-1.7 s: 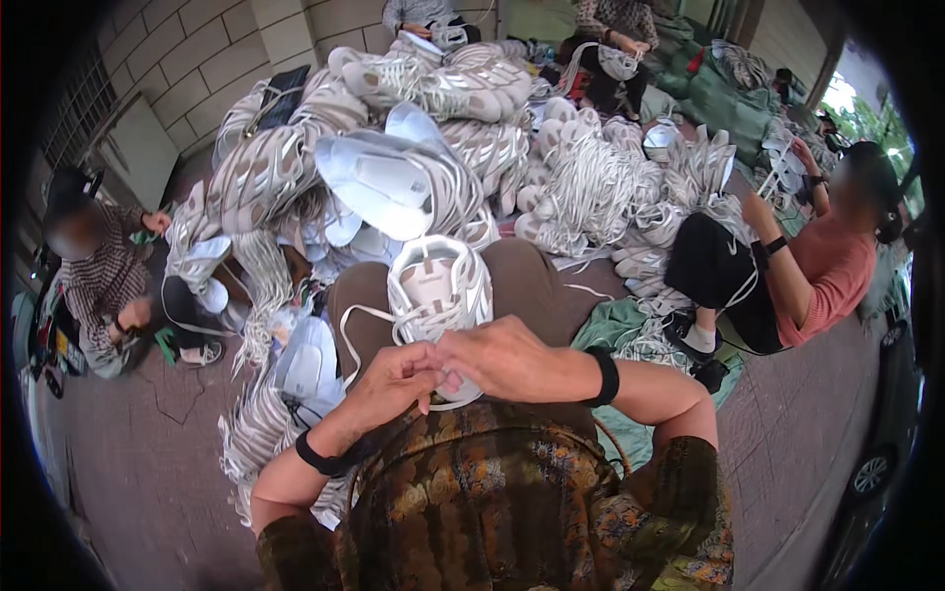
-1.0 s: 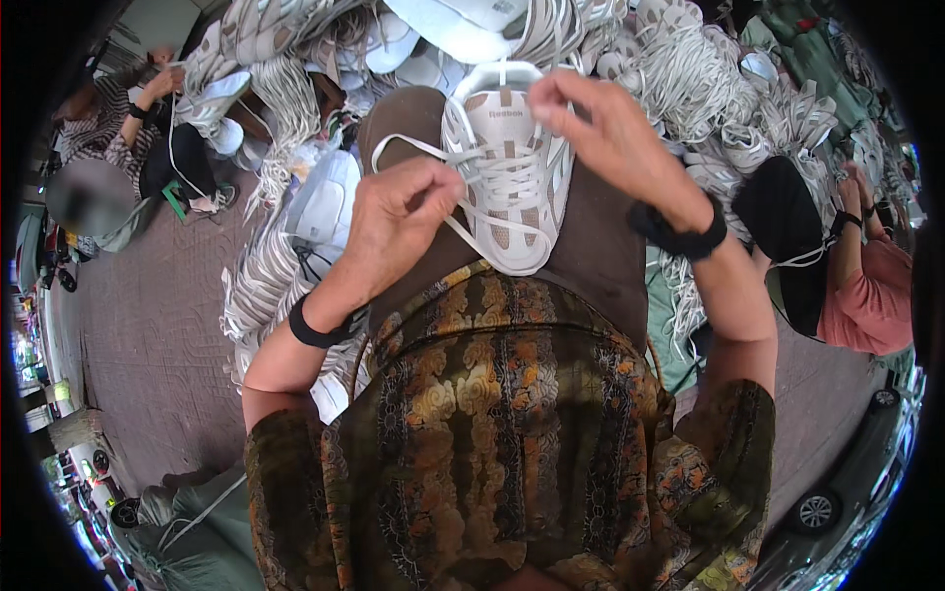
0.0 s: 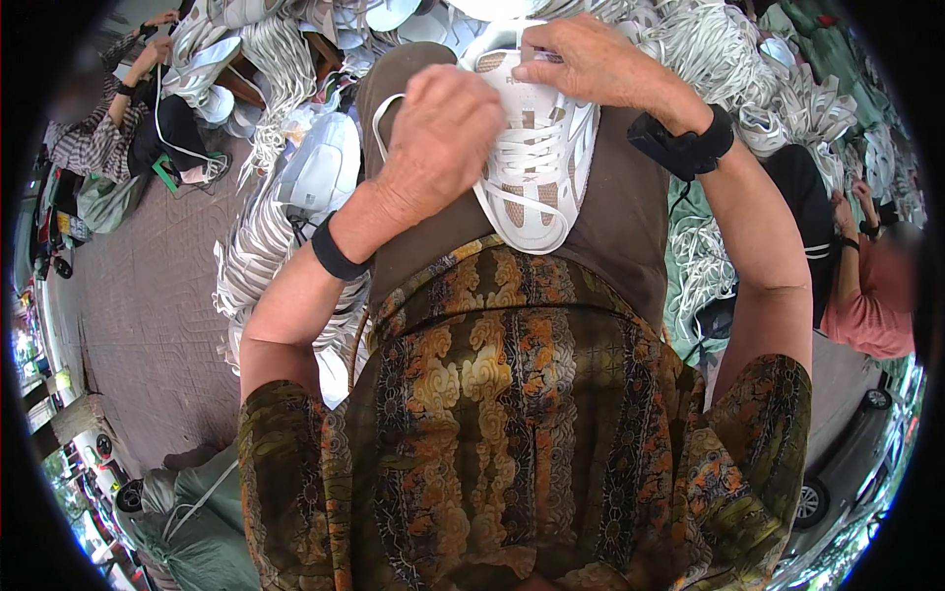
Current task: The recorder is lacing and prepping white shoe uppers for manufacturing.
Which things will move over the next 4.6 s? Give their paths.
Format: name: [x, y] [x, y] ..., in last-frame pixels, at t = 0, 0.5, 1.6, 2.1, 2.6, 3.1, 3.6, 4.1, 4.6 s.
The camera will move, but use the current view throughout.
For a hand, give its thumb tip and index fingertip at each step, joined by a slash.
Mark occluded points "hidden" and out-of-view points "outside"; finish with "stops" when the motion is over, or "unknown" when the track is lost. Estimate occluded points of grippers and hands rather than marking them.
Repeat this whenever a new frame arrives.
left hand: [492, 126]/[497, 116] [495, 180]/[503, 169] [498, 128]/[485, 128] [511, 127]/[503, 127] [507, 129]/[515, 124] [519, 118]/[514, 111] [527, 127]/[522, 128] [529, 118]/[526, 115] [529, 90]/[525, 64]
right hand: [518, 70]/[541, 57] [512, 65]/[531, 68] [515, 66]/[534, 81] [515, 66]/[542, 80] [518, 67]/[548, 78] [523, 65]/[548, 81] [534, 57]/[541, 54] [562, 124]/[557, 115] [580, 127]/[568, 112]

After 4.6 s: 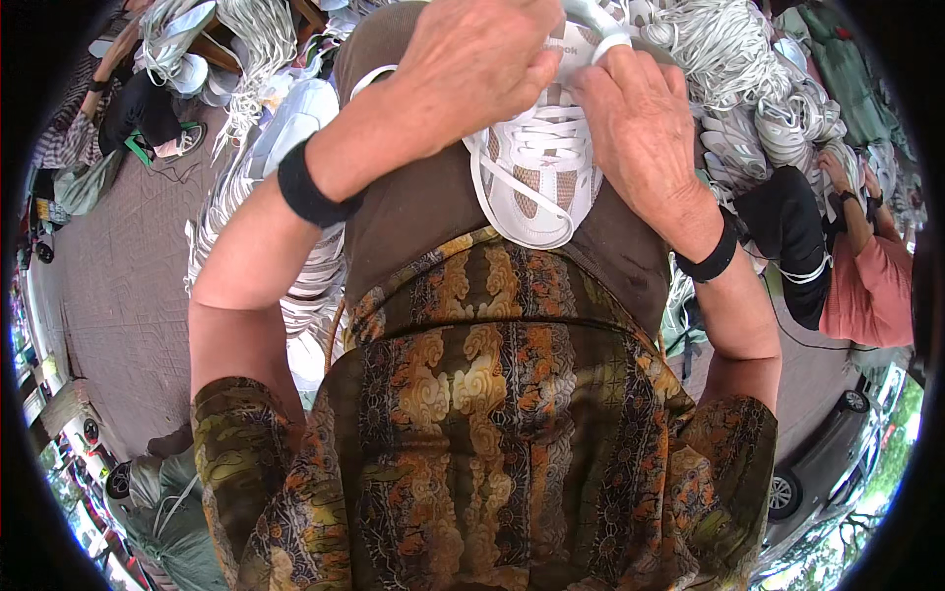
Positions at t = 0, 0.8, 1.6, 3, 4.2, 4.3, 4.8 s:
flat white shoelace: [534, 130] [523, 131] [567, 121] [547, 118] [548, 113] [548, 113] [525, 110]
left hand: [541, 63]/[540, 32] [559, 42]/[555, 27] [524, 64]/[513, 31] [454, 103]/[458, 73] [466, 104]/[469, 88] [455, 103]/[458, 87] [324, 124]/[351, 97]
right hand: [597, 111]/[585, 93] [562, 119]/[572, 104] [788, 232]/[784, 235] [769, 207]/[768, 187] [767, 165]/[765, 158] [777, 174]/[775, 165] [802, 208]/[800, 200]

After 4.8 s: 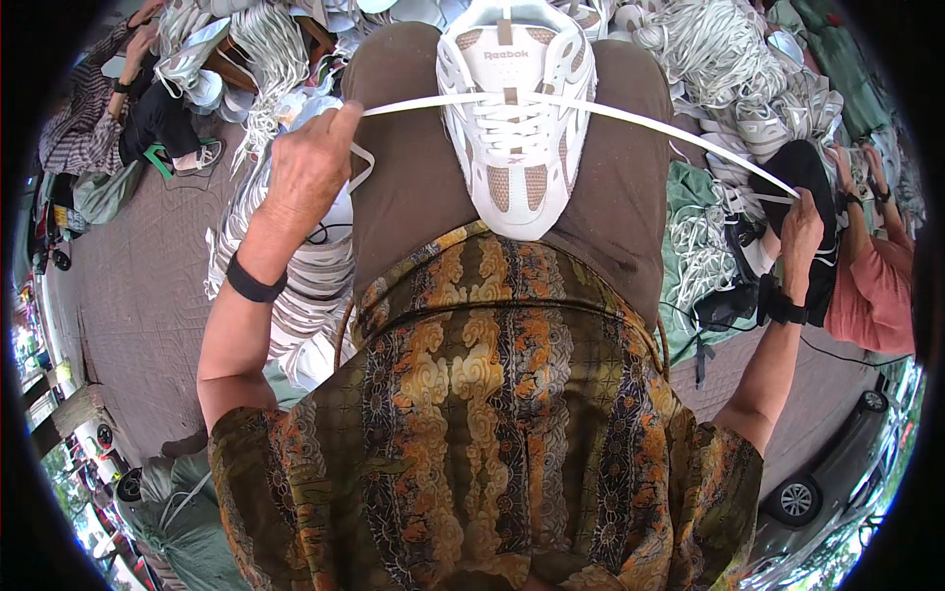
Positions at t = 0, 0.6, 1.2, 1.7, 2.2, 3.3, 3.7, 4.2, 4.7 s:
flat white shoelace: [514, 115] [519, 117] [515, 117] [514, 120] [514, 123] [518, 125] [516, 123] [516, 125] [517, 141]
left hand: [335, 134]/[358, 109] [179, 216]/[178, 211] [180, 223]/[179, 221] [401, 93]/[414, 80] [451, 108]/[453, 99] [457, 109]/[464, 96] [463, 104]/[469, 74] [467, 82]/[487, 76] [435, 112]/[464, 113]
right hand: [798, 194]/[796, 187] [821, 249]/[819, 237] [694, 153]/[689, 141] [583, 100]/[586, 98] [587, 98]/[580, 95] [579, 98]/[584, 91] [598, 98]/[591, 85] [572, 103]/[540, 68] [550, 98]/[555, 96]

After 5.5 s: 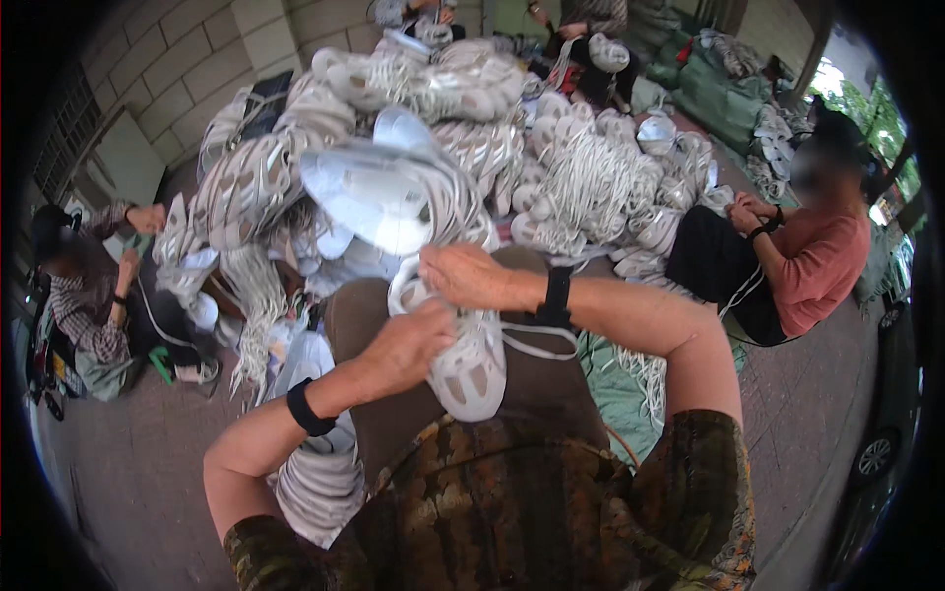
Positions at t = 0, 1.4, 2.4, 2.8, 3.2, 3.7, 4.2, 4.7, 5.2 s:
flat white shoelace: [467, 343] [452, 330] [452, 330] [451, 329] [442, 333] [438, 333] [442, 329] [440, 335] [444, 328]
left hand: [449, 345]/[451, 342] [387, 324]/[386, 328] [386, 338]/[387, 342] [386, 339]/[387, 344] [332, 347]/[331, 351] [255, 356]/[260, 355] [250, 341]/[249, 331] [430, 353]/[421, 346] [408, 348]/[403, 345]
right hand: [417, 272]/[426, 273] [527, 294]/[516, 286] [522, 316]/[513, 301] [518, 307]/[516, 300] [509, 333]/[508, 331] [484, 312]/[480, 314] [482, 315]/[475, 307] [461, 349]/[460, 341] [572, 249]/[578, 255]

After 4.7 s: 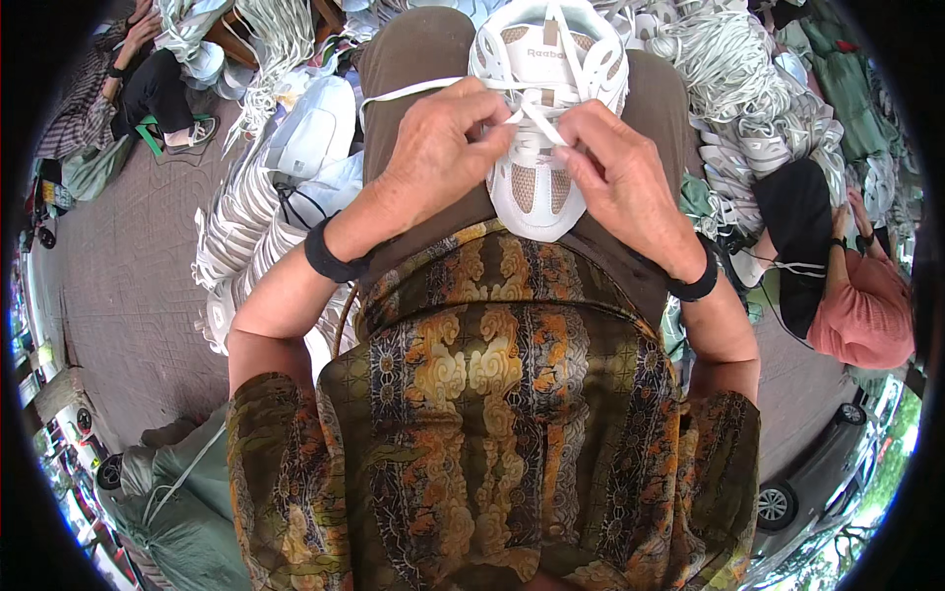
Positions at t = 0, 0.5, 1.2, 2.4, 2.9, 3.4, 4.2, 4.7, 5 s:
flat white shoelace: [537, 118] [559, 110] [552, 108] [553, 105] [554, 111] [548, 110] stops
left hand: [510, 137]/[500, 124] [487, 118]/[479, 113] [476, 94]/[481, 75] [366, 94]/[370, 76] [272, 99]/[267, 99] [220, 145]/[220, 141] [231, 158]/[230, 158] [260, 119]/[264, 117] [461, 82]/[473, 65]
right hand: [562, 149]/[565, 138] [767, 121]/[767, 131] [756, 108]/[756, 90] [752, 138]/[751, 124] [803, 275]/[807, 260] [777, 238]/[777, 222] [617, 95]/[625, 93] [615, 87]/[614, 78] [606, 92]/[613, 88]

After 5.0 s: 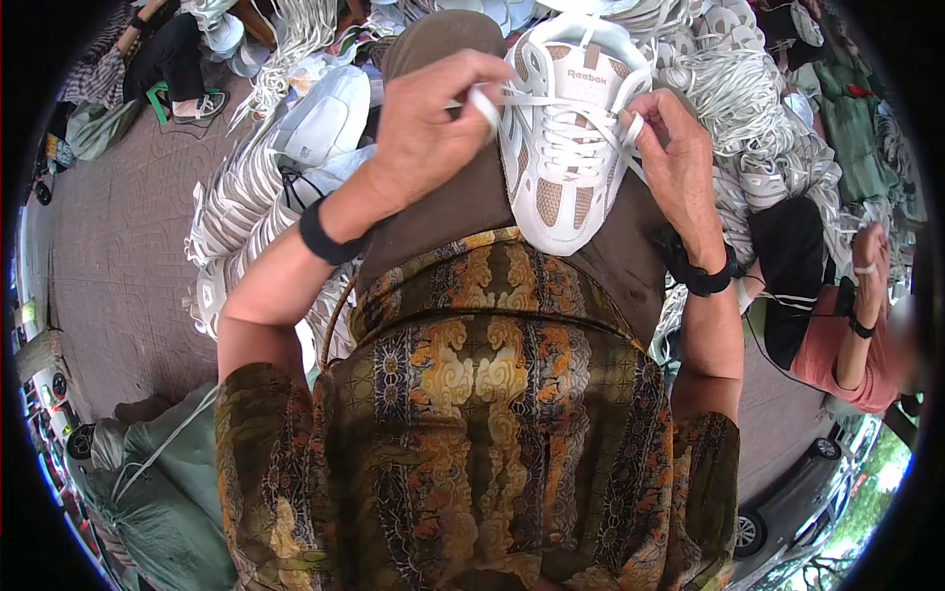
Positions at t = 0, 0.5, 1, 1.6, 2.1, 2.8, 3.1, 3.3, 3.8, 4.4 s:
white and beige shoe upper: [573, 133] [577, 134] [576, 129] [570, 131] [591, 126] stops
flat white shoelace: [571, 133] [573, 140] [574, 141] [555, 140] [595, 132] [594, 137] [586, 139] [591, 140] stops
left hand: [495, 90]/[509, 74] [529, 95]/[530, 84] [535, 97]/[562, 76] [503, 99]/[499, 108] [526, 71]/[526, 71] [535, 123]/[548, 114] [550, 61]/[576, 54] [540, 119]/[569, 108] [533, 115]/[559, 112] [547, 29]/[568, 26]
right hand: [629, 118]/[636, 116] [629, 117]/[634, 115] [634, 120]/[637, 117] [556, 98]/[555, 96] [655, 75]/[644, 70] [669, 87]/[668, 63] [613, 92]/[621, 81] [618, 95]/[631, 88] [670, 81]/[671, 91] [671, 110]/[664, 85]

